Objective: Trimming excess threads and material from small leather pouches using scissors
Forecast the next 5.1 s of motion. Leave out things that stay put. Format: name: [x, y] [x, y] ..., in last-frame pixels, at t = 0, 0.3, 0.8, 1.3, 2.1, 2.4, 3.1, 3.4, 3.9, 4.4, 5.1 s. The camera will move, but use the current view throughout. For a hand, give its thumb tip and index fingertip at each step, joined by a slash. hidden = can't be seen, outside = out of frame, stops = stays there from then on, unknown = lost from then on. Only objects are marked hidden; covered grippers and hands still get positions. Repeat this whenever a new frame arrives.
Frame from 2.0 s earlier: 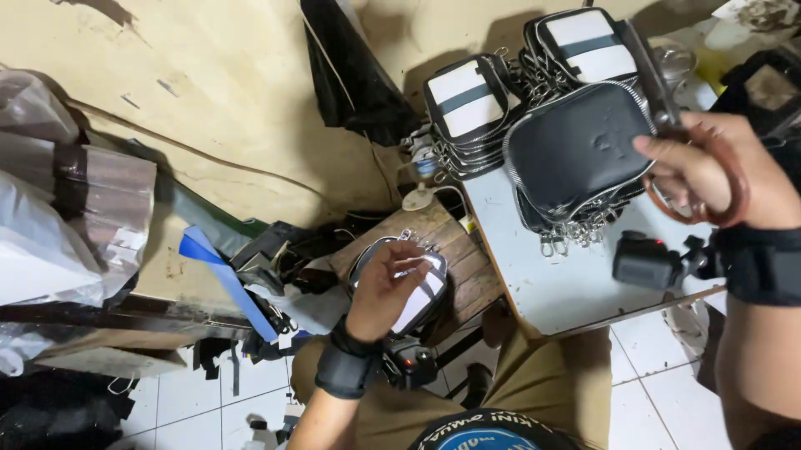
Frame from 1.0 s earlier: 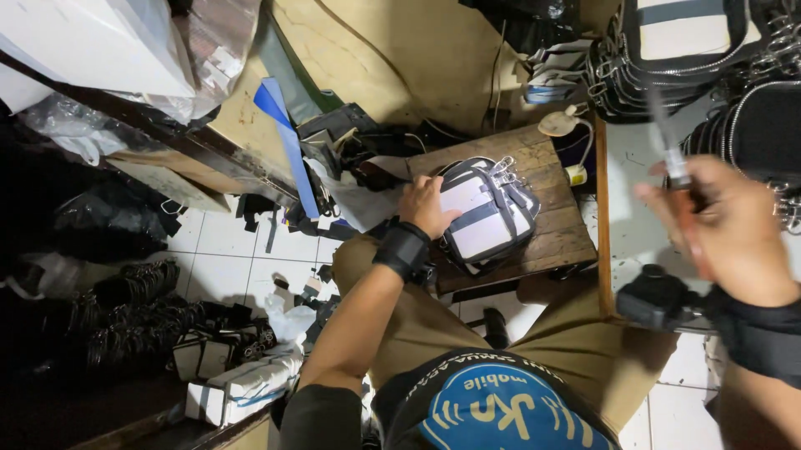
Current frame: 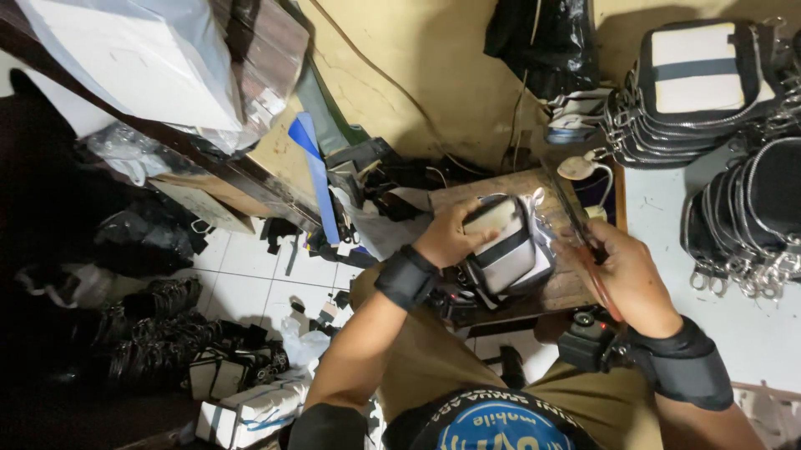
red-handled scissors: [578, 235] [570, 224] [528, 208] [455, 314] [470, 296] [529, 249] [552, 227] [541, 248] [473, 294] [487, 280] [737, 243]
black and white zippered pouch: [501, 244] [476, 179] [389, 196] [361, 198] [357, 200] [398, 219] [461, 259] [432, 246] [431, 252] [432, 253] [614, 227]
left hand: [495, 231]/[491, 207] [440, 188]/[431, 176] [373, 218]/[353, 189] [354, 227]/[329, 197] [348, 229]/[326, 201] [372, 234]/[347, 195] [421, 245]/[434, 223] [377, 225]/[388, 217] [380, 234]/[389, 223] [383, 235]/[393, 224] [546, 251]/[544, 247]
right hand: [559, 250]/[565, 234] [548, 239]/[550, 220] [496, 229]/[494, 215] [470, 339]/[433, 336] [470, 323]/[454, 313] [492, 260]/[511, 211] [517, 232]/[520, 233] [523, 266]/[497, 250] [486, 314]/[458, 320] [474, 301]/[472, 303] [683, 249]/[690, 273]

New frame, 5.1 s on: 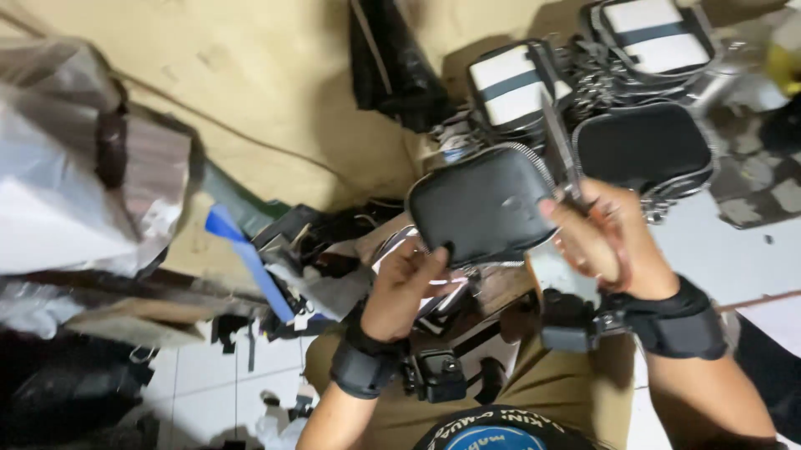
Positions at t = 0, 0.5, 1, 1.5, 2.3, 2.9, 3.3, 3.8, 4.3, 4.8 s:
red-handled scissors: [573, 188] [720, 129] [687, 147] [538, 211] [482, 255] [383, 326] [386, 331] [384, 331] [397, 315] [433, 260]
black and white zippered pouch: [483, 206] [618, 138] [615, 146] [615, 146] [615, 146] hidden hidden hidden hidden hidden
black and white zippered pouch: [411, 265] [411, 265] [411, 265] [424, 255] [318, 219] [202, 280] [197, 288] [198, 292] [202, 281] [264, 273]
left hand: [440, 245]/[442, 241] [580, 181]/[570, 192] [453, 212]/[449, 212] [415, 256]/[394, 236] [321, 219]/[321, 215] [230, 283]/[219, 261] [228, 297]/[209, 274] [231, 304]/[211, 282] [228, 295]/[213, 272] [266, 279]/[234, 253]
right hand: [540, 206]/[553, 223] [686, 126]/[697, 136] [647, 163]/[660, 158] [517, 227]/[519, 213] [471, 275]/[461, 262] [398, 348]/[371, 351] [395, 345]/[369, 356] [396, 343]/[371, 359] [397, 336]/[381, 336] [407, 275]/[403, 225]

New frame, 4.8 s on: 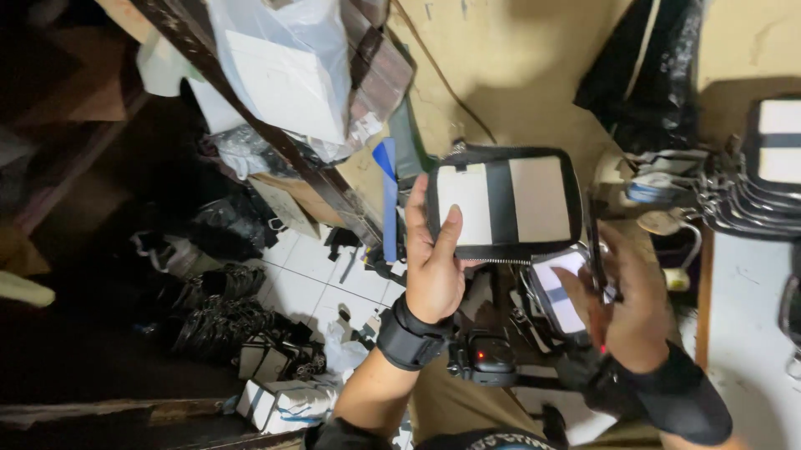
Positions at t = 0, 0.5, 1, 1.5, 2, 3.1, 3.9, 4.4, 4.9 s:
red-handled scissors: [601, 278] [646, 261] [588, 306] [550, 301] [550, 301] [630, 276] outside hidden hidden
black and white zippered pouch: [503, 202] [552, 262] [513, 254] [517, 259] [517, 258] [530, 254] outside outside outside
left hand: [454, 212]/[432, 179] [511, 255]/[503, 228] [471, 229]/[474, 227] [476, 236]/[479, 232] [477, 238]/[481, 231] [482, 226]/[486, 223] [540, 253]/[539, 246] [534, 272]/[521, 247] [542, 286]/[528, 255]
right hand: [561, 278]/[591, 231] [601, 262]/[597, 230] [595, 307]/[565, 309] [554, 319]/[525, 320] [549, 319]/[524, 318] [592, 274]/[629, 299] outside unknown

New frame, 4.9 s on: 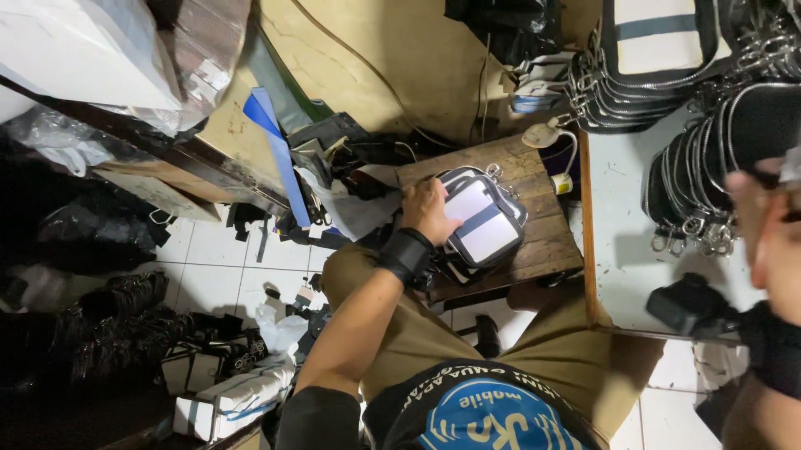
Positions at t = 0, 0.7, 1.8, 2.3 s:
red-handled scissors: hidden [490, 250] [426, 280] [421, 287]
black and white zippered pouch: [479, 220] [311, 164] [241, 192] [241, 200]
left hand: [462, 224]/[443, 196] [331, 178]/[319, 157] [299, 205]/[268, 170] [304, 214]/[276, 184]

